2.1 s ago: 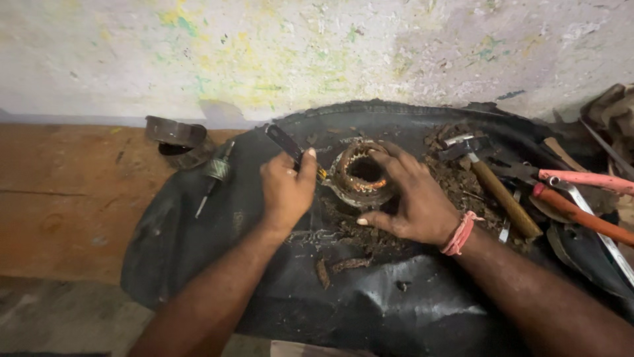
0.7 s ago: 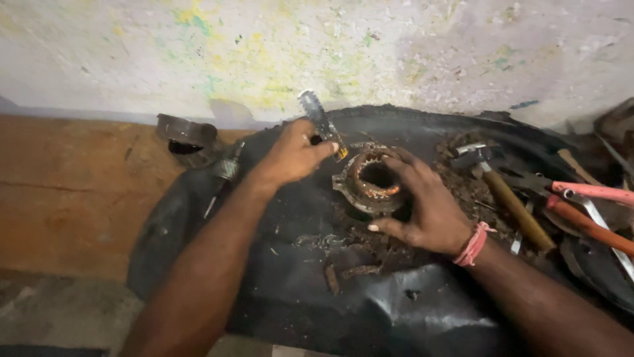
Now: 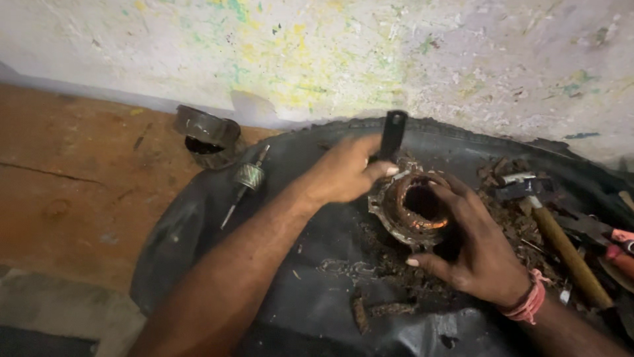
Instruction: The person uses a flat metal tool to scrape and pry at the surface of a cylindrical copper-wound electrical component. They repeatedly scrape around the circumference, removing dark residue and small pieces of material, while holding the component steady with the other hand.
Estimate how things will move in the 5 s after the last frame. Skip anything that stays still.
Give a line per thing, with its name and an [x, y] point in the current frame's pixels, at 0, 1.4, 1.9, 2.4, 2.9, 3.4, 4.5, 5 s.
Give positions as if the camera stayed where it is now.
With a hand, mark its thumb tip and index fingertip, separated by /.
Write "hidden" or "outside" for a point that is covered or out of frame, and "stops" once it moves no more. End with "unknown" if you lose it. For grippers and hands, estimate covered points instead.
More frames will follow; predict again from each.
flat black metal scraping blade: [389, 147] [435, 151] [427, 156] [423, 180] [426, 209] [439, 197] [427, 186] [362, 143]
copper-wound cylindrical motor stator: [418, 206] [479, 185] [467, 171] [463, 175] [446, 179] [425, 155] [410, 148] [404, 148]
left hand: [394, 169]/[393, 150] [435, 165]/[439, 154] [425, 164]/[428, 156] [417, 178]/[425, 168] [408, 211]/[423, 197] [424, 198]/[437, 184] [412, 189]/[420, 178] [368, 149]/[356, 151]
right hand: [411, 265]/[431, 184] [469, 232]/[496, 157] [460, 217]/[486, 145] [453, 224]/[482, 152] [433, 225]/[463, 155] [419, 201]/[439, 136] [408, 192]/[425, 127] [393, 191]/[419, 124]

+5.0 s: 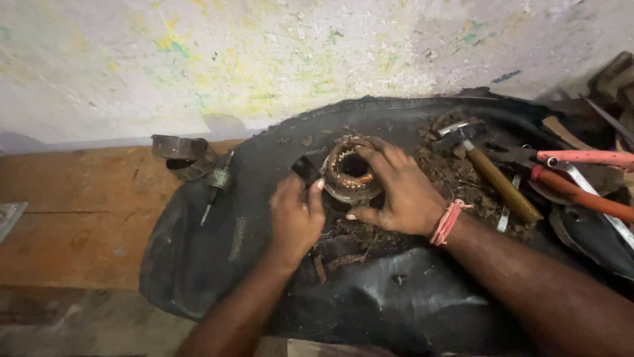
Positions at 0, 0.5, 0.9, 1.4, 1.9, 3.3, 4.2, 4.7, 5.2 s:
flat black metal scraping blade: [310, 176] [336, 196] [378, 206] [302, 172] [346, 192] [353, 187] [404, 121] [406, 79] [454, 112]
copper-wound cylindrical motor stator: [352, 171] [357, 172] [359, 167] [357, 168] [364, 166] [365, 161] [361, 165] stops
left hand: [317, 181]/[307, 184] [338, 200]/[330, 200] [364, 210]/[360, 206] [317, 181]/[305, 173] [341, 195]/[336, 186] [348, 195]/[343, 183] [392, 139]/[386, 135] [405, 107]/[405, 110] [393, 134]/[375, 119]
right hand: [353, 216]/[360, 144] [357, 216]/[365, 147] [372, 212]/[370, 145] [359, 212]/[367, 144] [362, 213]/[371, 144] [363, 207]/[372, 139] [435, 132]/[422, 110] [412, 152]/[406, 145] [436, 119]/[434, 115]

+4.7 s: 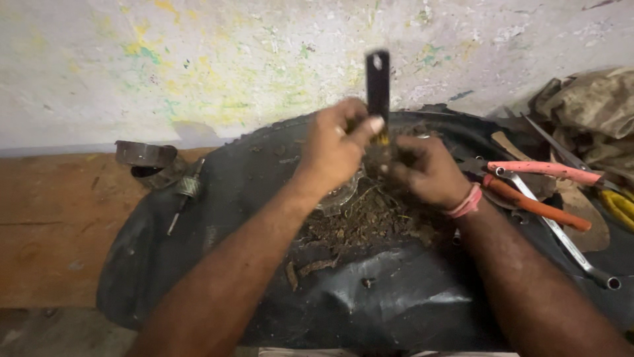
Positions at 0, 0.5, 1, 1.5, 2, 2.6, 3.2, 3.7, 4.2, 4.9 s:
flat black metal scraping blade: [378, 102] [424, 135] [401, 149] [391, 153] [392, 147] [412, 165] [401, 183] [393, 161] [406, 163] [391, 165]
copper-wound cylindrical motor stator: [337, 188] [337, 188] [328, 179] [335, 174] [348, 178] [359, 188] [352, 185] [352, 187] [354, 185] [347, 187]
left hand: [378, 130]/[378, 132] [367, 154]/[349, 139] [326, 170]/[319, 144] [327, 160]/[305, 152] [345, 167]/[335, 147] [354, 181]/[346, 158] [346, 175]/[338, 155] [347, 178]/[337, 154] [347, 178]/[340, 158] [340, 174]/[332, 151]
right hand: [385, 173]/[379, 165] [408, 142]/[405, 138] [391, 156]/[387, 156] [378, 164]/[376, 161] [381, 162]/[382, 158] [398, 177]/[394, 174] [396, 195]/[394, 192] [384, 174]/[389, 172] [394, 178]/[401, 177] [382, 182]/[389, 178]

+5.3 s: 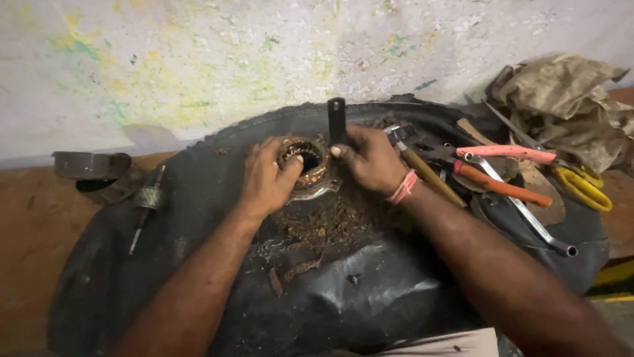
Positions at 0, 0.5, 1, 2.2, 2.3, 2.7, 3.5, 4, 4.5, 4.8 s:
flat black metal scraping blade: [337, 130] [327, 125] [328, 137] [331, 117] [326, 121] [332, 133] [329, 133] [330, 123] [338, 134] [347, 148]
copper-wound cylindrical motor stator: [305, 167] [297, 173] [289, 165] [290, 171] [290, 174] [293, 170] [297, 171] [300, 170] [300, 165] [304, 166]
left hand: [297, 161]/[290, 139] [290, 164]/[286, 145] [283, 157]/[282, 140] [281, 163]/[281, 145] [282, 166]/[281, 148] [283, 162]/[283, 145] [288, 163]/[286, 146] [289, 163]/[288, 145] [293, 157]/[289, 141] [295, 159]/[290, 143]
right hand: [335, 149]/[331, 134] [323, 145]/[320, 129] [323, 154]/[325, 152] [318, 131]/[319, 128] [315, 134]/[316, 125] [323, 154]/[323, 151] [327, 155]/[325, 150] [325, 140]/[323, 127] [337, 159]/[338, 155] [337, 167]/[336, 161]

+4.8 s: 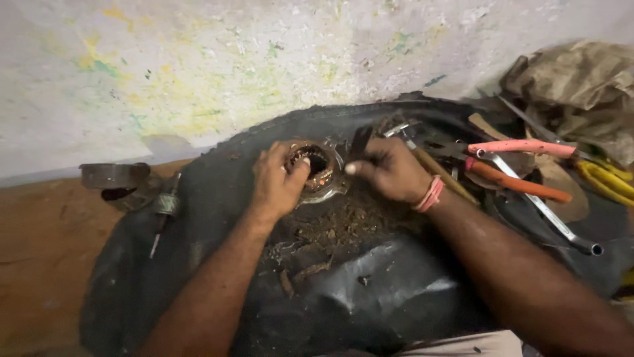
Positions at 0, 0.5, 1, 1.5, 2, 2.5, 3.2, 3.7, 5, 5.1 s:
flat black metal scraping blade: [357, 150] [351, 159] [361, 162] [366, 156] [353, 172] [354, 173] [358, 161] [378, 149] [354, 164] [351, 173]
right hand: [348, 170]/[347, 164] [347, 180]/[345, 174] [358, 179]/[357, 178] [365, 179]/[369, 171] [358, 188]/[354, 182] [358, 188]/[350, 182] [357, 174]/[358, 171] [367, 168]/[395, 166] [356, 178]/[354, 171] [358, 180]/[354, 174]

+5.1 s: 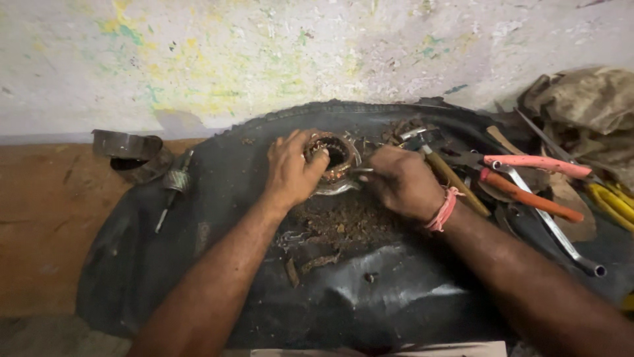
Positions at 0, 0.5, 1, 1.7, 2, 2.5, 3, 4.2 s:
flat black metal scraping blade: [364, 171] [397, 143] [398, 135] [396, 126] [379, 138] [391, 139] [423, 125] [368, 116]
copper-wound cylindrical motor stator: [332, 162] [332, 163] [333, 159] [318, 154] [317, 160] [314, 154] [324, 165] [333, 165]
left hand: [324, 155]/[314, 131] [323, 156]/[317, 138] [352, 163]/[336, 135] [329, 175]/[327, 168] [322, 175]/[321, 144] [345, 171]/[343, 155] [320, 139]/[298, 109] [348, 195]/[323, 119]
right hand: [370, 179]/[367, 172] [380, 166]/[383, 169] [383, 154]/[384, 148] [387, 132]/[386, 130] [368, 149]/[368, 146] [375, 144]/[374, 141] [394, 139]/[387, 141] [359, 141]/[356, 132]

